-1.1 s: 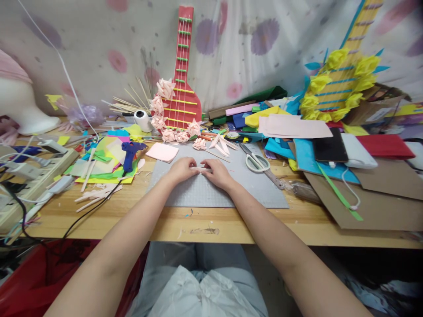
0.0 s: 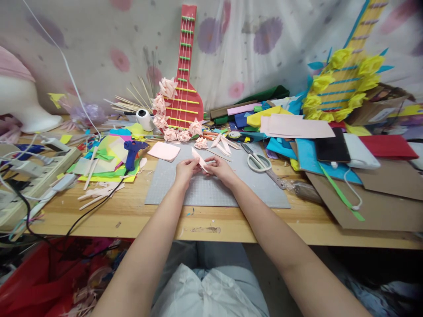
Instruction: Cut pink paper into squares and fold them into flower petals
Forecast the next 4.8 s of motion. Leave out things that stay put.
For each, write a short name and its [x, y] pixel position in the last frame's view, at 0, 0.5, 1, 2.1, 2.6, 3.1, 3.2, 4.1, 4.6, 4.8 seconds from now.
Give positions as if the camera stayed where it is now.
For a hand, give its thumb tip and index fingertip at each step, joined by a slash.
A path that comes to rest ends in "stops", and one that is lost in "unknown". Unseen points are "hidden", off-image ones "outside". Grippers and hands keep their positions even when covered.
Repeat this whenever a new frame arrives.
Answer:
left hand: [201, 158]/[199, 162] [204, 160]/[203, 163] [202, 160]/[201, 159] [198, 160]/[197, 159] [196, 158]/[194, 158] [191, 156]/[189, 159] [191, 156]/[188, 158] [202, 162]/[193, 156] [197, 160]/[186, 158] [195, 160]/[184, 157]
right hand: [203, 167]/[206, 162] [200, 169]/[204, 162] [199, 167]/[204, 163] [201, 166]/[202, 167] [200, 167]/[202, 172] [200, 169]/[203, 173] [201, 169]/[204, 173] [202, 165]/[202, 169] [207, 165]/[207, 169] [209, 166]/[208, 169]

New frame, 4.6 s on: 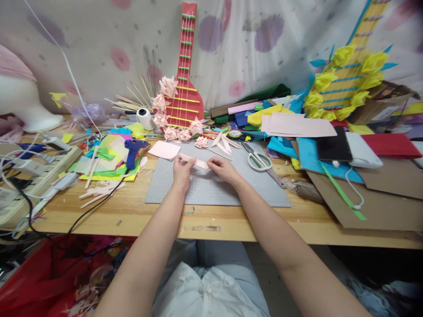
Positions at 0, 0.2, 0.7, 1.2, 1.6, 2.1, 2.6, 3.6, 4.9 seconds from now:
folded pink paper petal: [198, 163] [197, 163] [195, 162] [207, 159] [229, 147] [238, 144] [233, 143] [228, 148] [228, 148]
left hand: [197, 159]/[186, 157] [195, 158]/[184, 156] [197, 159]/[185, 156] [178, 154]/[166, 155] [173, 153]/[165, 147] [171, 160]/[169, 155] [168, 158]/[168, 159] [172, 159]/[173, 158] [171, 159]/[172, 158]
right hand: [207, 164]/[207, 168] [210, 165]/[209, 168] [201, 165]/[202, 169] [214, 162]/[217, 167] [231, 153]/[236, 150] [239, 148]/[241, 147] [235, 145]/[242, 142] [238, 155]/[241, 147] [187, 155]/[184, 153]

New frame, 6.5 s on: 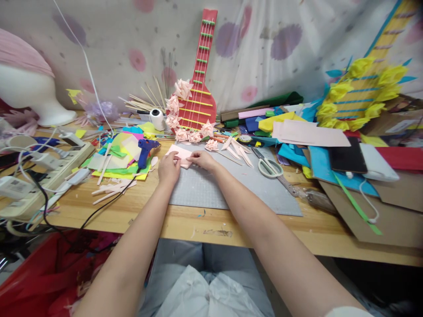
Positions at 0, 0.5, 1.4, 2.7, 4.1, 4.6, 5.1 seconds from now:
single pink paper square: [181, 155] [186, 143] [220, 155] [211, 167] stops
left hand: [178, 161]/[179, 153] [188, 166]/[189, 158] [205, 169]/[210, 161] [200, 169]/[200, 159] [199, 165]/[196, 160] [202, 166]/[201, 165] [209, 171]/[201, 165]
right hand: [185, 159]/[190, 161] [197, 141]/[200, 147] [234, 156]/[235, 160] [222, 172]/[223, 170] [223, 167]/[225, 162] [223, 166]/[221, 165] [214, 170]/[221, 165]

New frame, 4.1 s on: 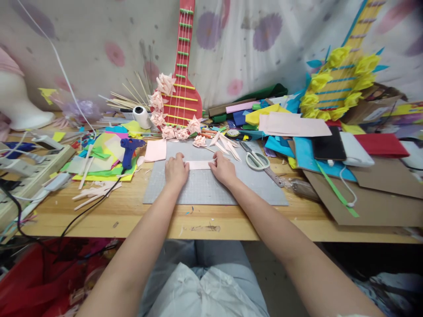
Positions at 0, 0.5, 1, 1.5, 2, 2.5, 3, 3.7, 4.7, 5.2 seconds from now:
left hand: [187, 163]/[184, 157] [190, 163]/[189, 163] [198, 168]/[189, 162] [183, 168]/[188, 163] [186, 167]/[189, 158] [199, 165]/[198, 156] [200, 159]/[197, 152] [191, 171]/[193, 170] [195, 169]/[192, 171] [195, 169]/[192, 171]
right hand: [212, 163]/[213, 158] [211, 162]/[209, 162] [202, 167]/[209, 161] [217, 166]/[212, 162] [215, 164]/[213, 158] [219, 168]/[212, 169] [210, 167]/[204, 166] [204, 173]/[203, 172] [202, 168]/[204, 171] [202, 168]/[205, 171]

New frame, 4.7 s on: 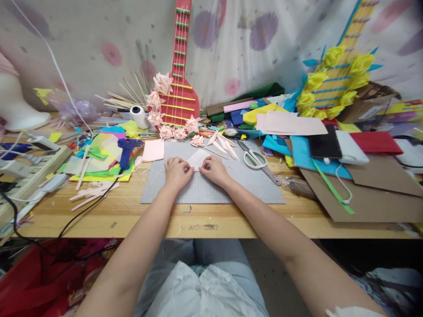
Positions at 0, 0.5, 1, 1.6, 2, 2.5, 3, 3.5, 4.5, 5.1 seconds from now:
single pink paper square: [198, 160] [198, 160] [199, 159] [199, 159] [199, 160] [200, 160] [201, 160] [201, 160] [189, 157] [191, 158]
left hand: [193, 168]/[190, 170] [193, 169]/[190, 171] [195, 169]/[195, 168] [190, 169]/[194, 168] [189, 170]/[195, 169] [195, 162]/[191, 149] [197, 165]/[192, 149] [197, 164]/[195, 152] [187, 160]/[179, 151] [192, 171]/[196, 157]
right hand: [200, 168]/[202, 171] [200, 167]/[203, 170] [200, 168]/[203, 170] [198, 168]/[203, 169] [208, 167]/[203, 164] [211, 166]/[206, 161] [211, 166]/[207, 161] [210, 166]/[207, 162] [204, 169]/[198, 164] [201, 170]/[199, 169]

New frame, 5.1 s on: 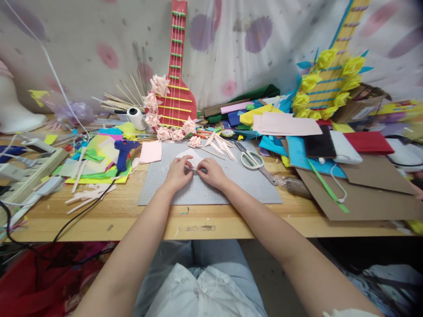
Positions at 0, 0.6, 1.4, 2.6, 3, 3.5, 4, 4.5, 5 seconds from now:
left hand: [189, 172]/[193, 158] [193, 167]/[191, 156] [192, 168]/[188, 156] [192, 168]/[192, 167] stops

